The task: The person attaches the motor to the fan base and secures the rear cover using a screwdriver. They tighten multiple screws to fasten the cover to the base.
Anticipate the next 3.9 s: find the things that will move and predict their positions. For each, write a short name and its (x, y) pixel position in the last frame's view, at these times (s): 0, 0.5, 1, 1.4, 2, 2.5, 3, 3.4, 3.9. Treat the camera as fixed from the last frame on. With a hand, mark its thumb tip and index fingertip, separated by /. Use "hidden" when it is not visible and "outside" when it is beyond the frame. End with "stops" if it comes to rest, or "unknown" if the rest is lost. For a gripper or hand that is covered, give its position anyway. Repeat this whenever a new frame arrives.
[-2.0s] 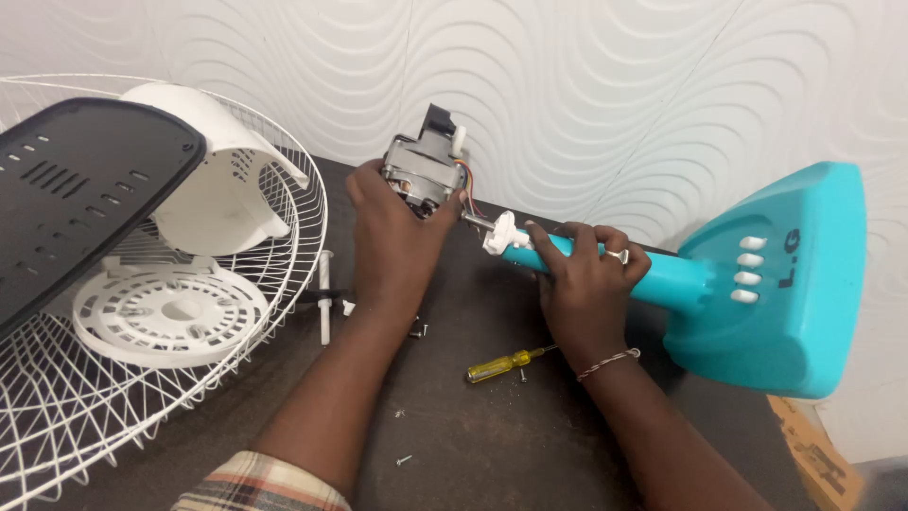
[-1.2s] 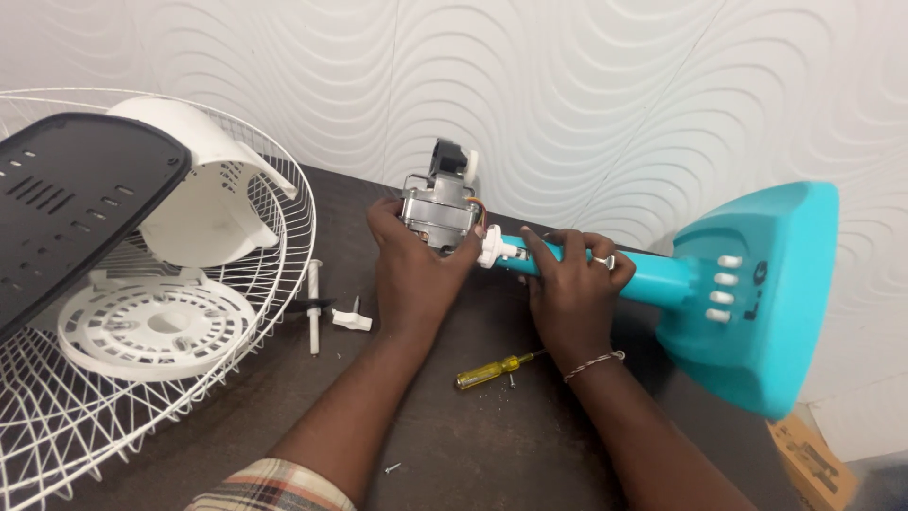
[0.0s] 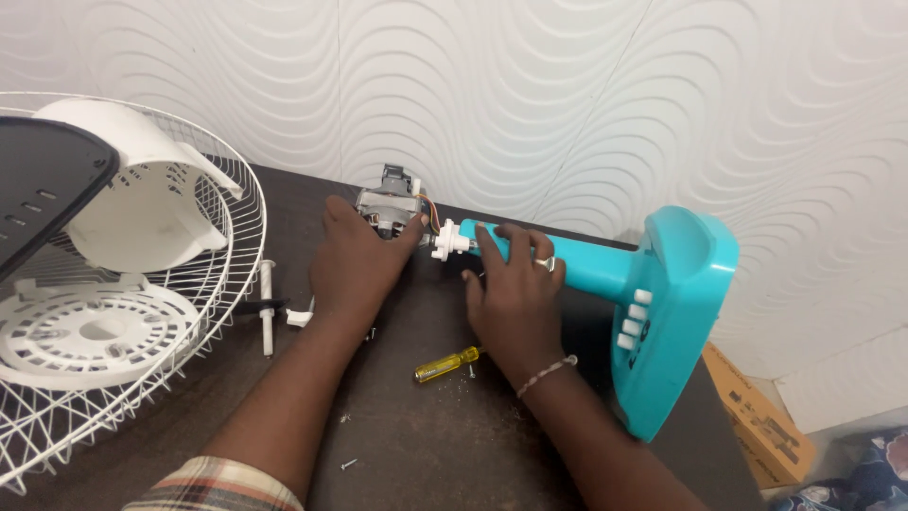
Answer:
teal fan base with stand: (645, 295) (641, 295) (637, 297) (633, 296) (635, 285) (624, 284) (618, 287) (617, 288) (606, 277)
metal fan motor: (390, 206) (391, 207) (385, 208) (381, 208) (380, 202) (368, 203) (394, 211) (361, 203) (361, 203)
left hand: (423, 222)/(352, 219) (421, 221)/(351, 219) (420, 226)/(348, 220) (416, 220)/(346, 221) (415, 218)/(347, 219) (387, 230)/(331, 215) (444, 289)/(432, 256) (585, 424)/(568, 371) (556, 461)/(542, 412)
right hand: (470, 277)/(481, 227) (480, 421)/(483, 383) (647, 347)/(670, 325) (628, 381)/(668, 329) (644, 374)/(675, 317) (711, 354)/(701, 313) (686, 342)/(675, 319) (682, 349)/(663, 332) (675, 343)/(650, 333)

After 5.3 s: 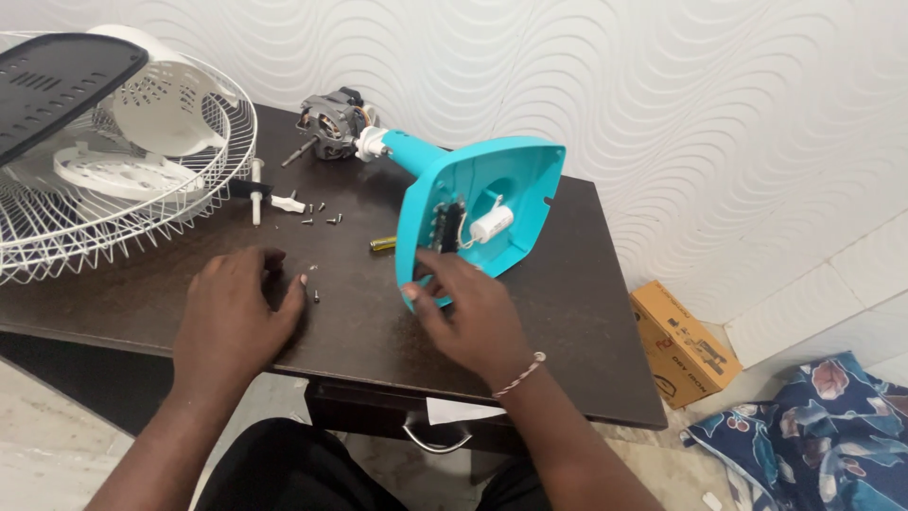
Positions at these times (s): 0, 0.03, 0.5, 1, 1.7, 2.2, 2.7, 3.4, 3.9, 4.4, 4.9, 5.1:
black vented cover plate: (50, 88) (50, 88) (50, 88) (50, 88) (50, 88) (50, 88) (50, 88) (50, 88) (24, 97) (333, 95) (460, 215) (473, 236)
left hand: (298, 280)/(274, 266) (298, 280)/(274, 265) (294, 279)/(277, 265) (177, 226)/(156, 211) (206, 187)/(150, 140) (438, 262)/(405, 204) (416, 272)/(401, 229) (188, 186)/(129, 151) (14, 150)/(37, 143) (162, 106)/(173, 140) (374, 172)/(365, 176) (423, 203)/(413, 197)
right hand: (408, 291)/(417, 256) (418, 287)/(424, 254) (544, 245)/(528, 245) (524, 250)/(513, 257) (547, 246)/(527, 258) (550, 249)/(529, 262) (518, 261)/(519, 259) (513, 259)/(513, 258) (514, 258)/(515, 257) (544, 246)/(542, 232) (573, 261)/(571, 212) (548, 243)/(562, 217)

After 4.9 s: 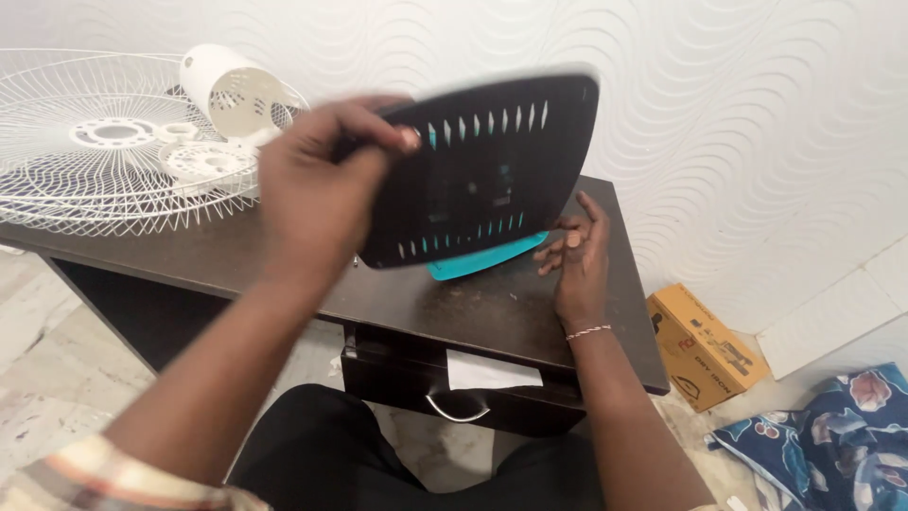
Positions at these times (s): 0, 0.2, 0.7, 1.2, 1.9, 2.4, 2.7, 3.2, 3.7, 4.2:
teal fan base with stand: (482, 261) (482, 261) (457, 189) (446, 171) (440, 180) (444, 181) (436, 177) (434, 176) (435, 165) (433, 169)
black vented cover plate: (472, 182) (488, 214) (560, 197) (527, 211) (534, 209) (540, 207) (530, 209) (528, 207) (515, 211) (513, 204)
left hand: (405, 142)/(398, 142) (443, 173)/(435, 168) (472, 226)/(408, 141) (473, 249)/(435, 173) (471, 240)/(431, 178) (455, 229)/(424, 177) (471, 257)/(436, 186) (468, 255)/(434, 190) (464, 249)/(436, 195) (463, 239)/(436, 194)
right hand: (575, 233)/(577, 197) (557, 224)/(571, 204) (604, 232)/(589, 226) (592, 225)/(572, 222) (594, 225)/(576, 220) (594, 225)/(577, 220) (590, 225)/(577, 221) (586, 228)/(577, 222) (558, 230)/(580, 204) (553, 231)/(564, 204)

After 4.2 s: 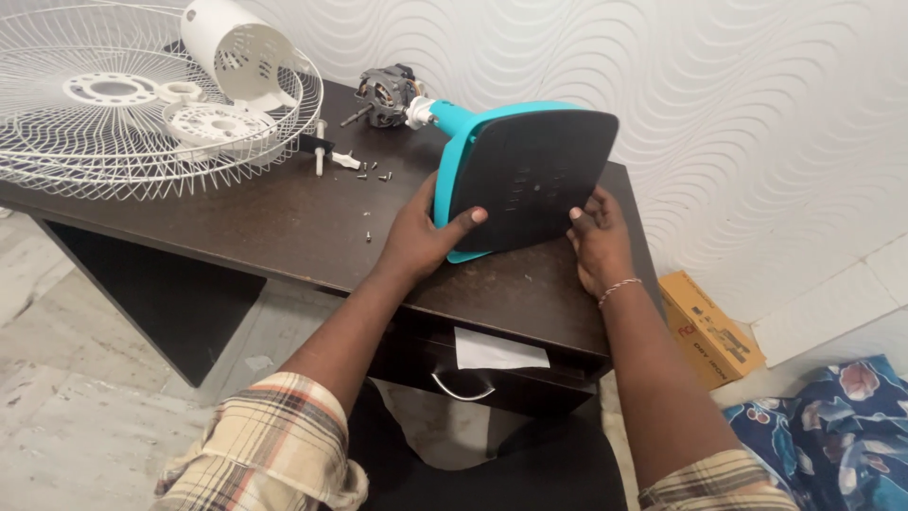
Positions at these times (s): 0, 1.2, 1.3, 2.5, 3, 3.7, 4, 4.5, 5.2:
teal fan base with stand: (458, 139) (453, 132) (452, 131) (467, 153) (462, 124) (449, 119) (439, 113) (437, 116) (454, 123)
black vented cover plate: (533, 182) (521, 185) (520, 184) (529, 211) (546, 156) (508, 185) (498, 186) (501, 192) (513, 193)
left hand: (484, 215)/(457, 166) (469, 215)/(444, 167) (470, 214)/(447, 170) (483, 210)/(420, 129) (468, 207)/(441, 153) (466, 193)/(429, 183) (445, 180)/(418, 183) (427, 176)/(423, 156) (450, 187)/(423, 146)
right hand: (571, 213)/(583, 186) (564, 201)/(577, 172) (565, 202)/(578, 173) (497, 133)/(517, 131) (453, 169)/(461, 134) (563, 180)/(572, 166) (564, 178)/(574, 177) (576, 177)/(585, 174) (595, 179)/(589, 176)

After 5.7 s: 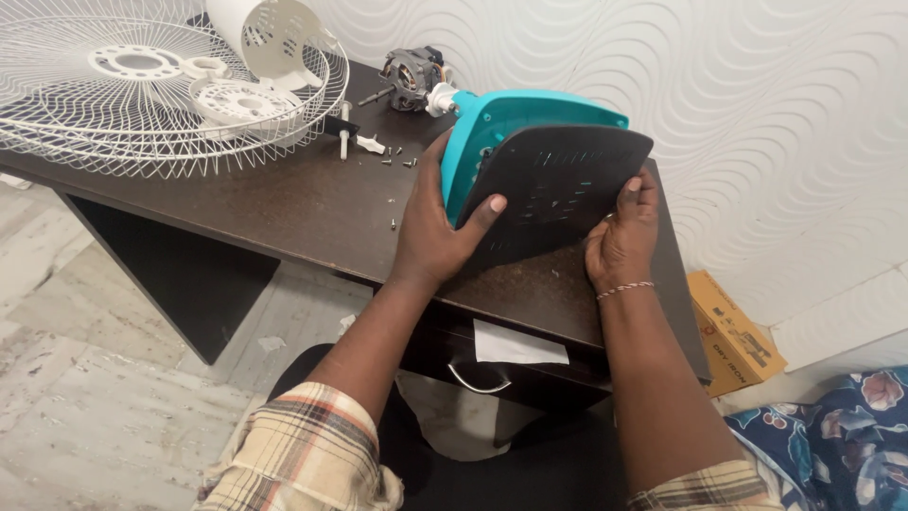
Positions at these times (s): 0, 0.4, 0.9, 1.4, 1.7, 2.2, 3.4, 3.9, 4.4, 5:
teal fan base with stand: (490, 122) (478, 116) (485, 117) (485, 117) (485, 115) (490, 112) (508, 99) (511, 105) (539, 125) (555, 134)
black vented cover plate: (556, 196) (547, 186) (547, 184) (547, 182) (546, 180) (551, 183) (562, 175) (557, 176) (579, 183) (591, 172)
left hand: (504, 197)/(452, 128) (499, 192)/(458, 137) (499, 192)/(464, 144) (499, 193)/(466, 152) (499, 193)/(464, 149) (521, 171)/(468, 91) (532, 122)/(522, 85) (521, 171)/(472, 99) (544, 208)/(499, 154) (562, 203)/(520, 150)
right hand: (633, 180)/(630, 165) (630, 170)/(628, 161) (629, 162)/(629, 148) (624, 158)/(615, 148) (625, 163)/(596, 152) (624, 165)/(608, 152) (604, 206)/(594, 193) (597, 196)/(588, 185) (608, 208)/(618, 195) (408, 205)/(391, 184)

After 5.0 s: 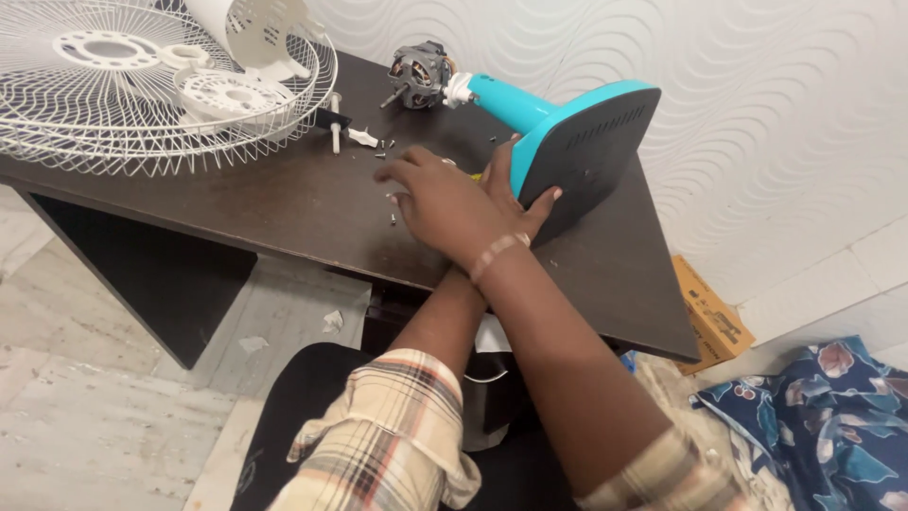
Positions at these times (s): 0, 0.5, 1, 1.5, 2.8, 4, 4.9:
black vented cover plate: (586, 163) (584, 163) (585, 160) (588, 157) (604, 139) (573, 188) (586, 167)
small silver screw: (380, 155) hidden hidden hidden (547, 150) (558, 138) (557, 145)
left hand: (558, 194)/(515, 142) (556, 197)/(517, 142) (558, 195)/(518, 142) (550, 190)/(511, 137) (553, 194)/(515, 141) (564, 145)/(558, 99) (562, 155)/(555, 110)
right hand: (404, 198)/(386, 176) (391, 165)/(379, 164) (389, 175)/(384, 176) (438, 175)/(430, 155) (549, 153)/(560, 138) (562, 146)/(568, 104) (409, 190)/(408, 160)

